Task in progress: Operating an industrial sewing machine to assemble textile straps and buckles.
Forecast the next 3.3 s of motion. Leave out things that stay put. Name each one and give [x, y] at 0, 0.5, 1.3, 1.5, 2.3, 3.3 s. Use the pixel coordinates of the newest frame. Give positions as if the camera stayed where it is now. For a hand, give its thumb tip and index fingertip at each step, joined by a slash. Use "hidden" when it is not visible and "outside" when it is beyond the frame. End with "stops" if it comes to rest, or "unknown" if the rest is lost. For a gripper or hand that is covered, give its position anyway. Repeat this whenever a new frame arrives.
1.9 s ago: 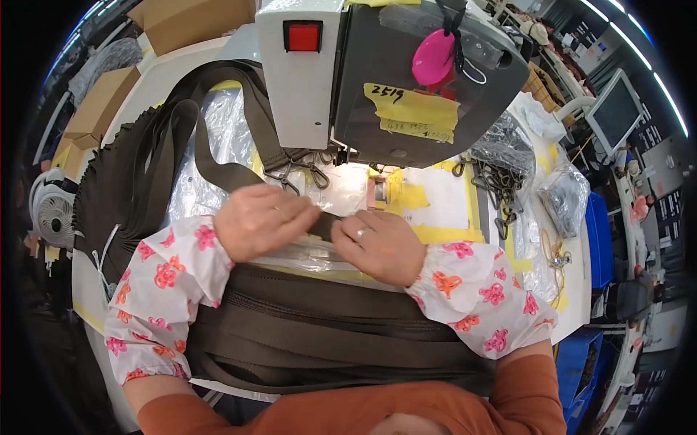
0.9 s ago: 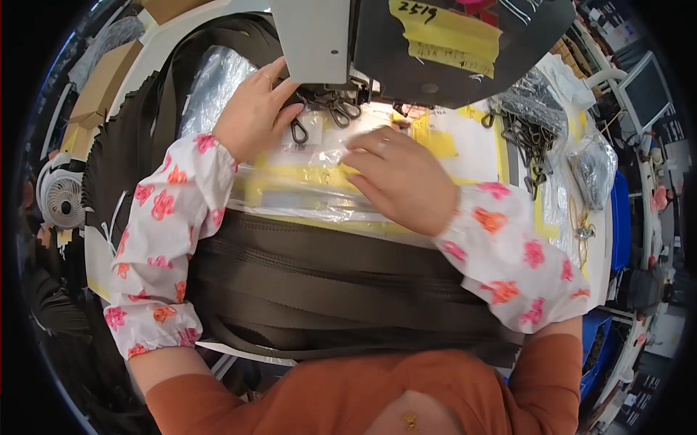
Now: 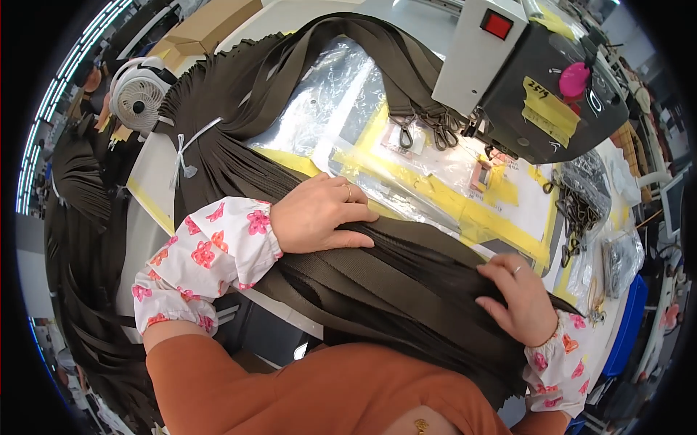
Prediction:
olive webbing strap: [419, 234] [433, 246] [344, 121] [348, 120] [346, 117] [337, 122]
metal snap hook: [550, 185] [550, 185] [550, 185] [550, 185] [552, 179] [483, 205]
left hand: [365, 239]/[366, 216] [378, 228]/[377, 220] [450, 222]/[468, 193] [457, 227]/[456, 216] [464, 221]/[463, 214] [471, 203]/[473, 186]
right hand: [489, 291]/[493, 266] [481, 283]/[498, 273] [471, 230]/[469, 238] [480, 221]/[477, 227] [563, 191]/[566, 187] [475, 211]/[486, 190]

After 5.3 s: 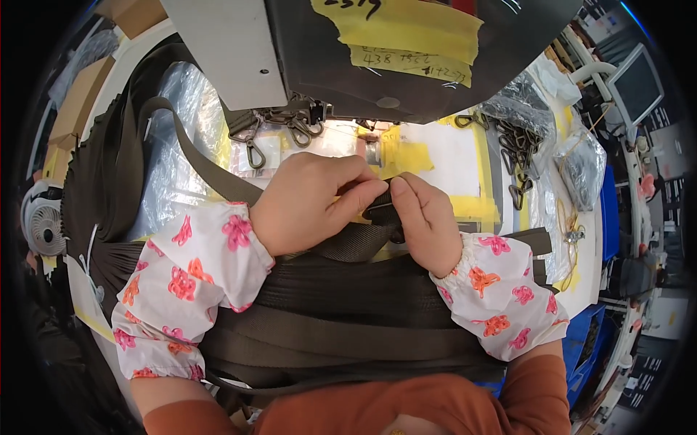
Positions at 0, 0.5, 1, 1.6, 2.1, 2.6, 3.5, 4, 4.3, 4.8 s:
olive webbing strap: [216, 177] [212, 173] [268, 150] [279, 137] [278, 144] [270, 137] [230, 148] [241, 148] [247, 138] [241, 135]
metal snap hook: [392, 217] [392, 216] [429, 207] [415, 165] [414, 153] [395, 162] [390, 152] hidden hidden hidden
left hand: [364, 197]/[366, 180] [373, 185]/[367, 189] [363, 179]/[364, 165] [347, 174]/[363, 153] [350, 177]/[365, 149] [351, 177]/[365, 154] [340, 164]/[359, 158] [343, 165]/[362, 155] [342, 161]/[354, 149] [333, 152]/[346, 144]
right hand: [391, 181]/[386, 197] [392, 182]/[388, 187] [408, 150]/[385, 167] [374, 172]/[394, 131] [388, 165]/[386, 135] [388, 167]/[393, 146] [394, 172]/[381, 153] [388, 175]/[383, 162] [385, 173]/[378, 159] [371, 163]/[369, 160]

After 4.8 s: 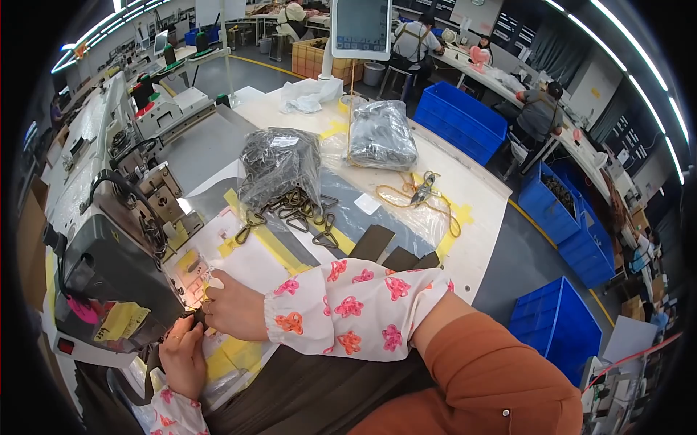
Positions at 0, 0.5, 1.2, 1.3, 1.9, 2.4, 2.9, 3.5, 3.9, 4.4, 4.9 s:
olive webbing strap: [153, 364] [140, 378] [152, 357] [157, 364] [157, 368] [148, 362] [155, 342] [177, 349] stops
metal snap hook: hidden hidden hidden hidden hidden hidden [205, 308] [223, 305] stops
bunch of olive straps with hooks: [143, 355] [143, 355] [143, 355] [143, 355] [143, 355] [143, 355] [114, 311] [107, 338] [103, 359] [131, 403] [137, 404]
metal scissors with yellow cord: [424, 190] [424, 190] [424, 190] [424, 190] [424, 190] [424, 190] [424, 190] [429, 186] [433, 183] [356, 189] [200, 321]
left hand: [197, 337]/[198, 327] [185, 329]/[189, 323] [199, 339]/[200, 327] [208, 341]/[209, 332] [209, 339]/[209, 332] [194, 327]/[197, 313] [105, 332]/[99, 283] [138, 301]/[133, 270] [94, 371]/[83, 351] [134, 426]/[126, 404] [139, 429]/[131, 409]
right hand: [223, 321]/[223, 319] [218, 309]/[218, 310] [228, 317]/[219, 314] [239, 318]/[225, 316] [238, 314]/[226, 312] [231, 297]/[215, 298] [240, 294]/[218, 295] [368, 220]/[357, 214] [438, 185]/[432, 183] [366, 206]/[352, 186] [212, 331]/[193, 310]

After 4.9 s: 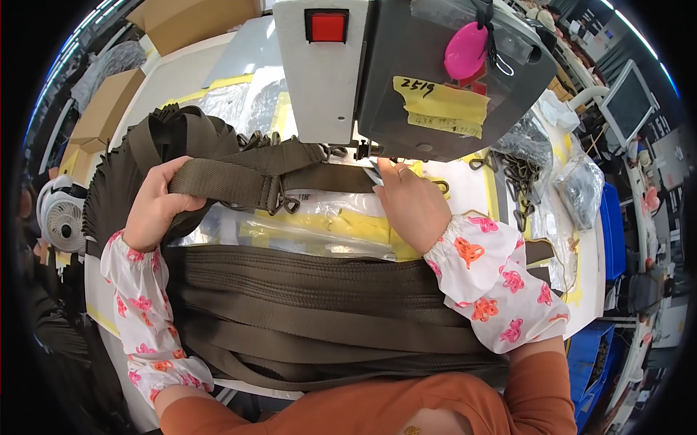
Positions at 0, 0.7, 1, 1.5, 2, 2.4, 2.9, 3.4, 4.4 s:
olive webbing strap: [321, 178] [321, 178] [321, 178] [321, 178] [262, 179] [256, 174] [226, 126] [262, 110] [261, 89]
metal snap hook: [438, 186] [438, 186] [438, 186] [438, 186] [417, 183] [409, 180] [374, 172] [334, 165] [335, 172]
bunch of olive straps with hooks: [234, 179] [219, 148] [131, 63] [151, 87] [155, 109] stops
metal scissors with yellow cord: [376, 174] [370, 169] [369, 195] [568, 256] [562, 259] stops
olive webbing strap: hidden hidden hidden hidden hidden hidden hidden [328, 257] [301, 215]
left hand: [197, 203]/[210, 178] [186, 169]/[196, 147] [119, 66]/[117, 78] [123, 84]/[124, 82] [343, 188]/[359, 165] [334, 167]/[334, 162] [163, 106]/[171, 87] [305, 178]/[324, 152] [200, 160]/[190, 158]
right hand: [381, 191]/[382, 160] [377, 186]/[376, 164] [373, 209]/[372, 177] [562, 258]/[571, 235] [425, 203]/[422, 190] [411, 178]/[407, 166] [290, 185]/[290, 180] [385, 250]/[394, 243] [424, 263]/[430, 268]

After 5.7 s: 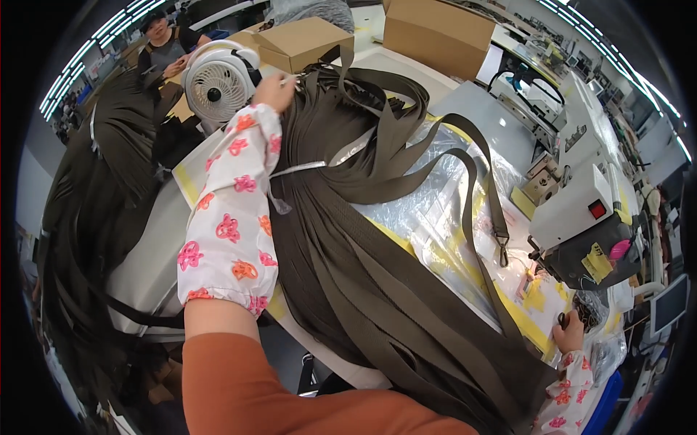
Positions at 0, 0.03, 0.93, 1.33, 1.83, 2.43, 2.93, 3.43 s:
olive webbing strap: [470, 239] [470, 239] [470, 239] [470, 239] [472, 238] [458, 234] [451, 228] [475, 237]
metal snap hook: [563, 320] [562, 319] [553, 310] [544, 302] [553, 313] [546, 313] [530, 313] [535, 298]
small white desk fan: [219, 85] [213, 87] [225, 87] [220, 90] [248, 84] stops
left hand: [295, 77]/[287, 75] [283, 80]/[274, 80] [265, 92]/[258, 87] [243, 104]/[233, 96] [494, 305]/[509, 299] [514, 312]/[510, 309] [513, 297]/[517, 291] [510, 289]/[508, 289]
right hand: [559, 326]/[566, 322] [559, 327]/[566, 323] [551, 317]/[555, 315] [541, 307]/[548, 303] [546, 308]/[549, 308] [538, 313]/[540, 311] [512, 310]/[519, 306] [513, 304]/[523, 302]

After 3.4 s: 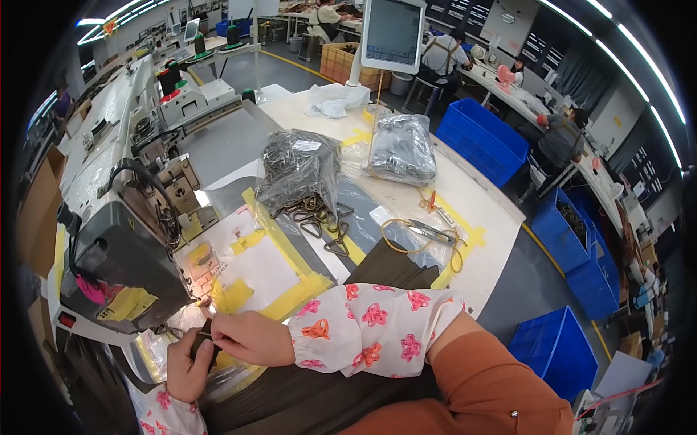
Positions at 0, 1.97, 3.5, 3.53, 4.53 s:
olive webbing strap: [142, 383] [165, 362] [177, 318] [180, 321] [173, 350]
metal snap hook: [209, 332] [262, 340] [283, 306] [283, 311] [239, 292]
left hand: [207, 341]/[210, 336] [232, 342]/[229, 320] [235, 324]/[223, 306] [234, 325]/[221, 307] [220, 329]/[217, 310]
right hand: [219, 348]/[220, 334] [232, 312]/[237, 333] [245, 283]/[248, 305] [244, 288]/[248, 310] [233, 315]/[219, 295]

